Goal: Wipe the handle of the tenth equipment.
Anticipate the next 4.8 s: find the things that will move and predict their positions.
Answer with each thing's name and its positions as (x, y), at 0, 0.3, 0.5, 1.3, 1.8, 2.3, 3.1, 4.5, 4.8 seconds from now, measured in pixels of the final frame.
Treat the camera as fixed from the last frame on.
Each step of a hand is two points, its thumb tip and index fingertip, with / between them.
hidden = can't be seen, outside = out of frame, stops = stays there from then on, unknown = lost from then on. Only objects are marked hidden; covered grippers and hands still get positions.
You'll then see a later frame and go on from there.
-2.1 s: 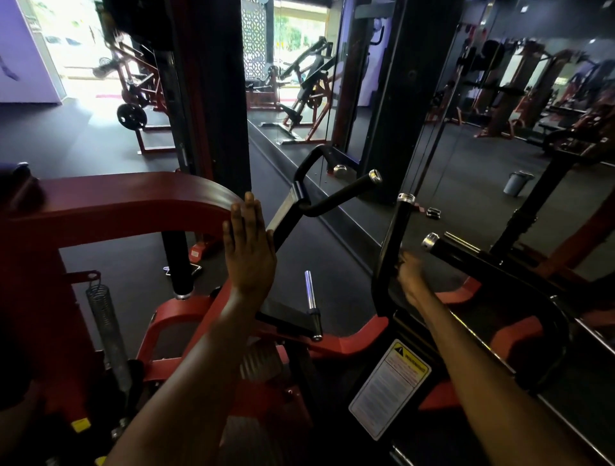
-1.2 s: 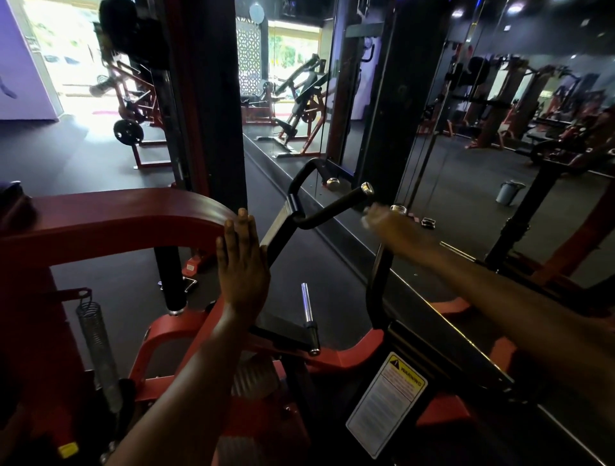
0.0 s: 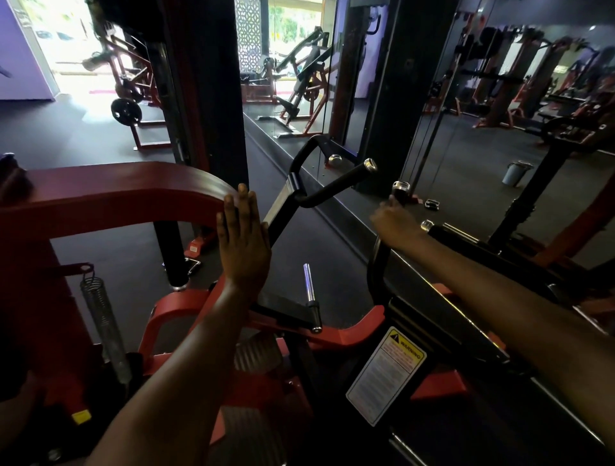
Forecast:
crumpled white wipe: (368, 238) (368, 248) (368, 256) (366, 290) (375, 228) hidden hidden hidden hidden
right hand: (378, 227)/(375, 230) (381, 263)/(366, 262) (389, 304)/(368, 307) (382, 287)/(373, 293) (387, 245)/(371, 232) (383, 266)/(385, 266) (380, 208)/(381, 208) (402, 236)/(392, 229) (382, 282)/(382, 278)

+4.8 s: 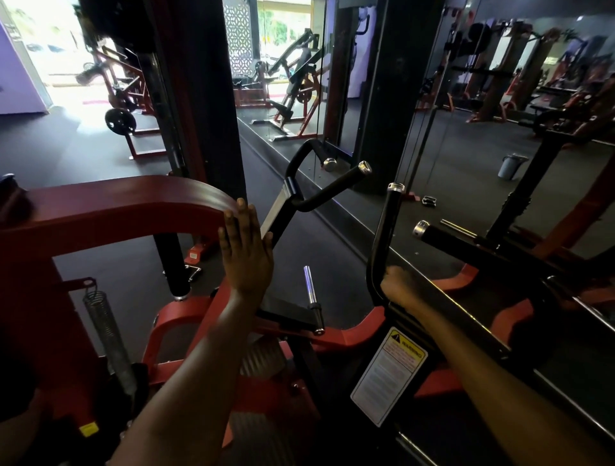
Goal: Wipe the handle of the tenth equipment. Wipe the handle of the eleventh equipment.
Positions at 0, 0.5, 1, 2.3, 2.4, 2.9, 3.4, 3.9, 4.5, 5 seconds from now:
right hand: (382, 282)/(381, 278) (386, 207)/(383, 204) (397, 312)/(364, 302) unknown

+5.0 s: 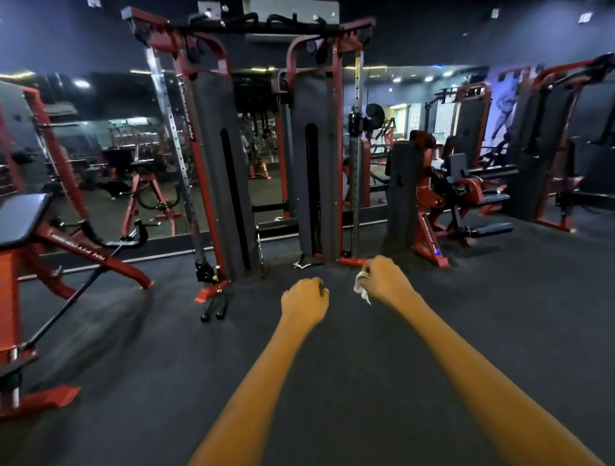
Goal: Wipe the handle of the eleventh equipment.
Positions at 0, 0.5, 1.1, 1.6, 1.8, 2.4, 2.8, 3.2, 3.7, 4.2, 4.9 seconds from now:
crumpled white wipe: (361, 285) (352, 214) (347, 182) (341, 165) (340, 162) (353, 129) (355, 120) (348, 129) (347, 130) (349, 121) (351, 121)
left hand: (324, 282)/(321, 280) (333, 211)/(331, 213) (336, 183)/(335, 185) (330, 165)/(329, 167) (330, 161)/(329, 162) (342, 133)/(342, 129) (351, 120)/(353, 115) (354, 121)/(355, 116) stops
right hand: (367, 276)/(365, 285) (355, 210)/(353, 214) (350, 179)/(348, 181) (342, 162)/(342, 163) (341, 158)/(341, 159) (354, 128)/(354, 127) (355, 118)/(356, 116) (348, 132)/(348, 130) (346, 131)/(349, 131) (349, 126)/(350, 120) (352, 123)/(349, 122)

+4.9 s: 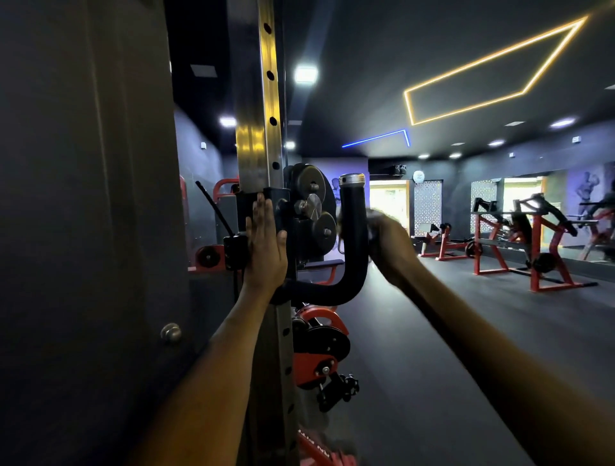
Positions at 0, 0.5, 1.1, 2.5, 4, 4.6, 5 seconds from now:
crumpled white wipe: (371, 219) (339, 232) (372, 276) (346, 227) (373, 211) (368, 221) (368, 296)
left hand: (280, 230)/(262, 200) (280, 230)/(262, 200) (282, 232)/(264, 203) (289, 210)/(273, 177) (280, 232)/(264, 201) (280, 232)/(263, 201) (284, 235)/(267, 203)
right hand: (358, 227)/(345, 225) (357, 253)/(341, 249) (392, 303)/(369, 262) (365, 271)/(344, 242) (371, 208)/(358, 200) (357, 222)/(340, 220) (368, 296)/(356, 282)

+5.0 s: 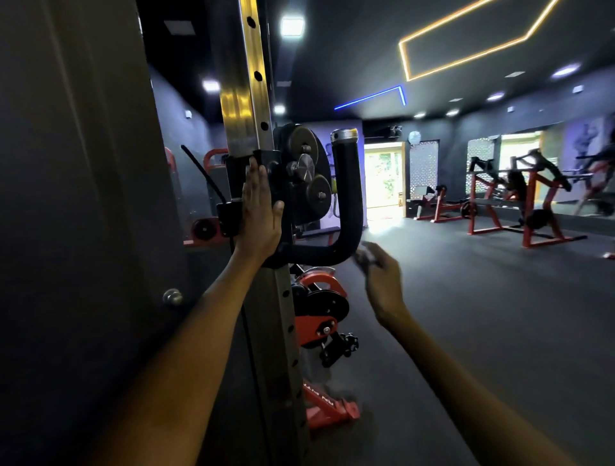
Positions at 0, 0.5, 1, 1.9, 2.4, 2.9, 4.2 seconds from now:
crumpled white wipe: (364, 255) (325, 240) (321, 248) (301, 271) (320, 268) (367, 146) (330, 202)
right hand: (364, 255)/(352, 242) (324, 269)/(319, 247) (348, 261)/(335, 241) (306, 272)/(301, 260) (329, 279)/(321, 267) (368, 175)/(357, 144) (338, 205)/(327, 207)

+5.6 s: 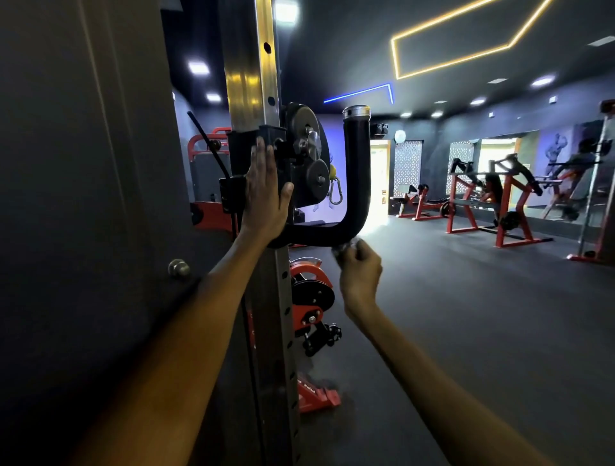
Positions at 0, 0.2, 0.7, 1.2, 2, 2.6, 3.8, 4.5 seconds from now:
crumpled white wipe: (344, 250) (319, 253) (336, 218) (349, 223) (369, 229) (359, 182) (346, 248) (365, 252)
left hand: (287, 180)/(265, 145) (286, 180)/(266, 146) (284, 179)/(267, 148) (283, 178)/(266, 148) (281, 182)/(267, 148) (281, 181)/(266, 146) (283, 192)/(264, 157) (282, 204)/(263, 171)
right hand: (347, 247)/(334, 245) (319, 256)/(314, 242) (350, 228)/(338, 212) (318, 269)/(305, 258) (354, 229)/(353, 212) (377, 219)/(348, 198) (339, 248)/(331, 239) (365, 263)/(357, 256)

